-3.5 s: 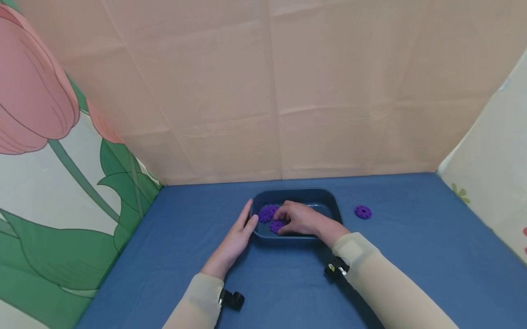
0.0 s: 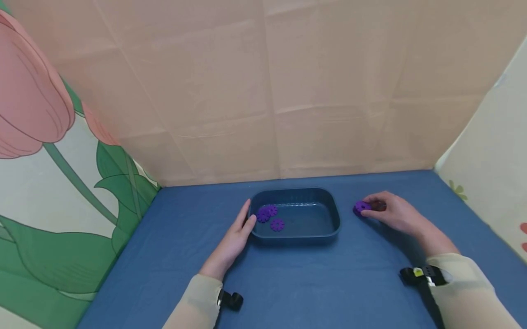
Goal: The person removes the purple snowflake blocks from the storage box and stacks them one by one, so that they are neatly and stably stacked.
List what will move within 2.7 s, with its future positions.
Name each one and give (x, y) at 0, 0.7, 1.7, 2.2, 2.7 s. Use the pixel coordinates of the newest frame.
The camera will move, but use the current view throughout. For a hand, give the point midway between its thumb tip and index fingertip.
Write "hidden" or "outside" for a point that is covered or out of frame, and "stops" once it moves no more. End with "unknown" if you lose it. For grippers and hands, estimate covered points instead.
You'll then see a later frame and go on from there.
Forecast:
right hand: (373, 207) (372, 209) (372, 208) (377, 191) (335, 185)

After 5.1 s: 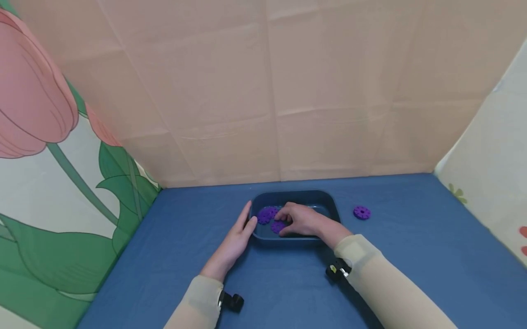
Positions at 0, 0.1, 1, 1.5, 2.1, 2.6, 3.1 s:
purple snowflake block: (278, 227) (278, 227) (279, 226) (278, 224) (279, 225) (280, 225) (293, 211)
right hand: (287, 228) (287, 228) (287, 228) (288, 225) (287, 227) (288, 226) (299, 213)

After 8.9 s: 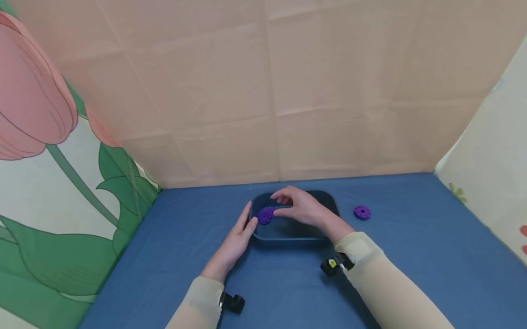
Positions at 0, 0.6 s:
right hand: (282, 206) (276, 215)

